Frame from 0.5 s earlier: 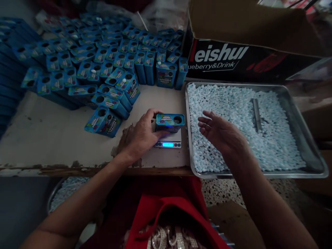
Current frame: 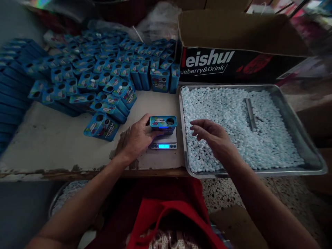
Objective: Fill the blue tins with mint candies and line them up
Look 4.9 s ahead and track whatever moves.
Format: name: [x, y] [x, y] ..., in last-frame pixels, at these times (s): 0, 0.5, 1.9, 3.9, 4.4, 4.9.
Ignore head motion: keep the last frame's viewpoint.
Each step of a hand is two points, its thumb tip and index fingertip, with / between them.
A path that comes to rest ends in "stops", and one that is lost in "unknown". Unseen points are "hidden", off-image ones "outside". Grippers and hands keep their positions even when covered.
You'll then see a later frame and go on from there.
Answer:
blue mint tin: [163, 124] [184, 118] [158, 128] outside hidden hidden
blue mint tin: [102, 127] [102, 127] [102, 127] hidden [161, 129] [168, 127]
left hand: [164, 131]/[158, 121] [179, 122]/[190, 120] [130, 140]/[126, 124] outside unknown
right hand: [193, 127]/[190, 125] [197, 122]/[193, 123] [163, 111]/[171, 120] unknown

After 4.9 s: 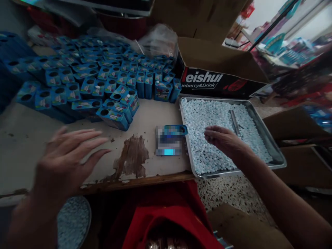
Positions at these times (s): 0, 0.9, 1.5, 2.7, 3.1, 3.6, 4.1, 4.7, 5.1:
blue mint tin: [174, 133] [174, 132] [197, 121] [170, 134] [171, 134] [171, 134] [171, 134] [201, 124] [174, 128]
left hand: [107, 148]/[106, 143] [171, 143]/[166, 124] [196, 128]/[208, 127] [172, 140]/[162, 127] [141, 137]/[134, 128] [131, 139]/[126, 131] [164, 143]/[153, 123] [197, 129]/[208, 128] [176, 134]/[169, 126]
right hand: [204, 131]/[206, 132] [190, 126]/[191, 126] [212, 122]/[205, 123] [204, 130]/[201, 129] [202, 128]/[200, 128] [190, 119]/[192, 122] [186, 116]/[185, 121] [201, 125]/[198, 123] [198, 134]/[196, 127]

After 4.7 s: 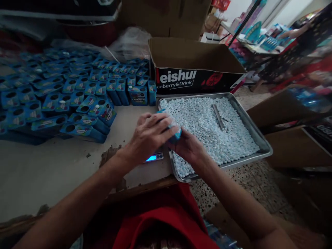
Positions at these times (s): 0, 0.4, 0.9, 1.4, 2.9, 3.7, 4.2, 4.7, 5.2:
blue mint tin: [170, 127] [147, 134] [148, 141] [148, 141] outside outside outside stops
blue mint tin: [83, 133] [83, 133] [83, 133] [83, 133] [87, 134] [96, 141] [146, 138] stops
left hand: [167, 133]/[178, 130] [150, 140]/[144, 133] [113, 151]/[99, 133] [111, 156]/[92, 131] outside outside unknown
right hand: [178, 126]/[174, 124] [176, 136]/[173, 129] [156, 120]/[159, 126] [151, 125]/[153, 130] [86, 127]/[77, 130] [97, 140]/[102, 138] [148, 142]/[154, 140] [183, 133]/[181, 125] [168, 127]/[170, 131]

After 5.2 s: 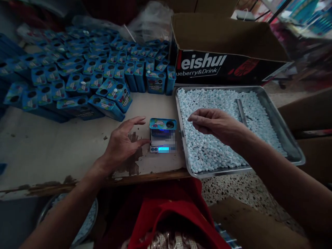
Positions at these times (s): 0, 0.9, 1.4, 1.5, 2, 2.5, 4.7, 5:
blue mint tin: [163, 127] [162, 127] [164, 127] [164, 127] [164, 127] [167, 127] outside outside
left hand: [149, 138]/[144, 118] [163, 137]/[155, 115] [159, 138]/[150, 111] [154, 137]/[147, 111] [156, 135]/[146, 110] [167, 135]/[167, 119] [92, 135]/[88, 127] [141, 135]/[140, 126]
right hand: [190, 118]/[190, 122] [171, 129]/[163, 122] [174, 106]/[178, 109] [189, 107]/[190, 107] [172, 118]/[163, 115] [178, 105]/[173, 100] [196, 144]/[193, 134] [196, 144]/[196, 141]

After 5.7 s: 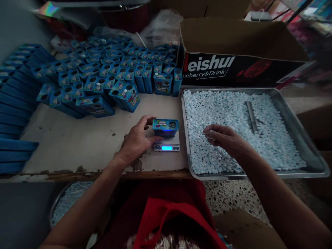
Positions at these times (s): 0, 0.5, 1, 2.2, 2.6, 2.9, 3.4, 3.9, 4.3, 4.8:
blue mint tin: [165, 127] [203, 122] [221, 120] [168, 128] [168, 128] [168, 128] [168, 128] [201, 126] [169, 120] [163, 128]
left hand: [163, 136]/[156, 118] [197, 120]/[208, 121] [217, 115]/[223, 119] [144, 132]/[136, 120] [144, 128]/[135, 114] [153, 130]/[136, 108] [168, 135]/[160, 125] [198, 120]/[205, 123] [171, 129]/[163, 117] [147, 134]/[140, 118]
right hand: [206, 133]/[205, 134] [221, 115]/[209, 119] [213, 119]/[212, 116] [218, 116]/[212, 123] [270, 93]/[240, 97] [204, 124]/[206, 121] [220, 112]/[213, 114] [202, 117]/[200, 118] [199, 125]/[195, 119] [166, 121]/[171, 127]

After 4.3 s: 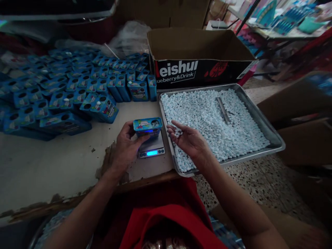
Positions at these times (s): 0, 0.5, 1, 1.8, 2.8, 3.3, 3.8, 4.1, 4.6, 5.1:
blue mint tin: [147, 127] [142, 135] [142, 135] [143, 134] outside outside stops
blue mint tin: [104, 108] [104, 108] [104, 108] [104, 108] [104, 108] [107, 111] [147, 131] [150, 134] stops
left hand: [151, 134]/[142, 124] [129, 144]/[119, 129] [113, 146]/[104, 132] [148, 131]/[149, 128] outside outside [34, 159]/[33, 151] [86, 149]/[85, 144] [113, 146]/[113, 139] [147, 144]/[135, 128]
right hand: [178, 126]/[174, 121] [142, 128]/[148, 133] [168, 116]/[171, 111] [158, 120]/[154, 118] [104, 123]/[113, 126] [110, 108]/[111, 103] [150, 128]/[155, 130] [157, 132]/[159, 131] [189, 121]/[191, 124] [186, 112]/[188, 114]

